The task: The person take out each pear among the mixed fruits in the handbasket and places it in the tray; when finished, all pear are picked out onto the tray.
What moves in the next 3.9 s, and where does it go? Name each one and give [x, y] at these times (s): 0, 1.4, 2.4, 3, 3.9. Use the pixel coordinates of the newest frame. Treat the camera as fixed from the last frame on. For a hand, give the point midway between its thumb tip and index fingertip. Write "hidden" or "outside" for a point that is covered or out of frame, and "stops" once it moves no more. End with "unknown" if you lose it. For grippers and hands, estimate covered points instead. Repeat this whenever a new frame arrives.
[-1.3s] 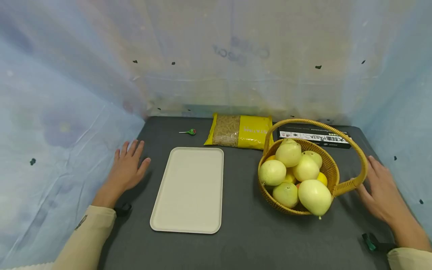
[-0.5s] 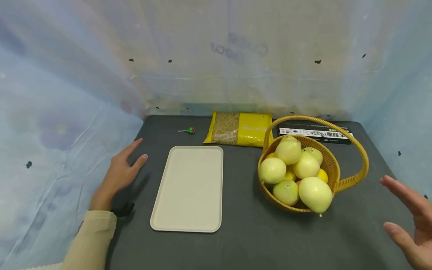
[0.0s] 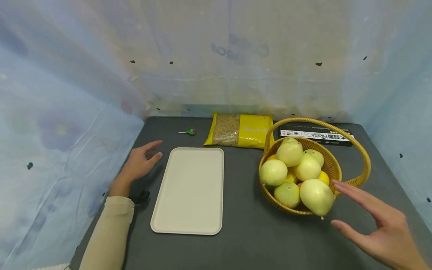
pale green pear: [317, 197] [313, 187] [287, 165] [238, 155] [186, 142]
right hand: [332, 206] [309, 188] [284, 169] [233, 156] [180, 141]

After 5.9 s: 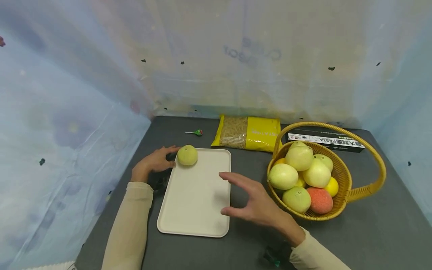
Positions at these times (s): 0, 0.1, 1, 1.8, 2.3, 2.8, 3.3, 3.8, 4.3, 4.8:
pale green pear: [283, 176] [283, 176] [283, 176] [282, 177] [284, 177] [277, 163] [246, 148] [223, 144] [213, 148] [210, 154]
right hand: [218, 194] [231, 200] [289, 187] [278, 179] [281, 179] [275, 164] [244, 148] [219, 143] [210, 146] [207, 151]

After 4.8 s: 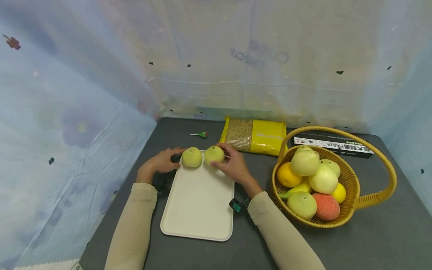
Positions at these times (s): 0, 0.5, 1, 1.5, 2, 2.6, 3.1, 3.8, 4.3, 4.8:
pale green pear: [305, 163] [305, 163] [305, 163] [305, 163] [305, 163] [305, 163] [305, 162] [303, 169] [266, 170] [227, 167]
right hand: [211, 154] [210, 155] [215, 161] [254, 183] [313, 178] [305, 153] [299, 158] [299, 168] [264, 167] [222, 165]

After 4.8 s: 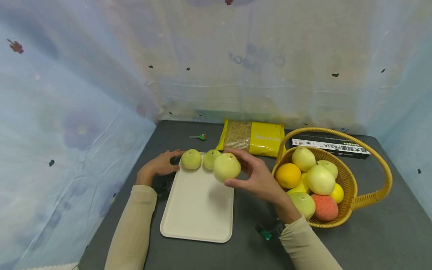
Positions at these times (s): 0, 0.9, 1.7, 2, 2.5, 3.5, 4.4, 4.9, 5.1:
pale green pear: [227, 168] [187, 173] [184, 178] stops
right hand: [222, 167] [182, 172] [179, 177] [183, 179] [225, 192] [319, 178] [316, 173] stops

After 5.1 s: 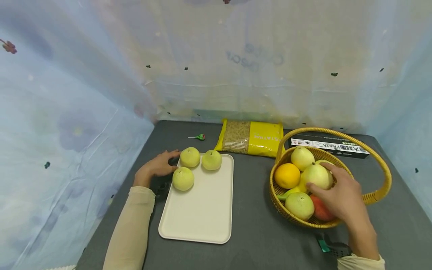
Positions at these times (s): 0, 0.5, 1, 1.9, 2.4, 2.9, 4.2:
pale green pear: [315, 178] [300, 176] [271, 174] [217, 179] [210, 179] [206, 178] [205, 178]
right hand: [313, 173] [298, 174] [268, 173] [213, 180] [205, 180] [201, 178] [300, 155]

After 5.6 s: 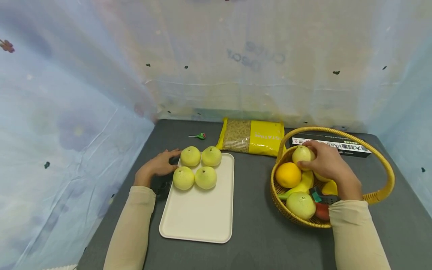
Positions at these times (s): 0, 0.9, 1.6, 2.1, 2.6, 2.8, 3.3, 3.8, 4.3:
pale green pear: [303, 157] [295, 162] [220, 197] [180, 204] [178, 202] [179, 201] [179, 195] stops
right hand: [298, 155] [291, 159] [215, 198] [174, 205] [170, 204] [171, 202] [174, 197] [222, 202] [280, 197]

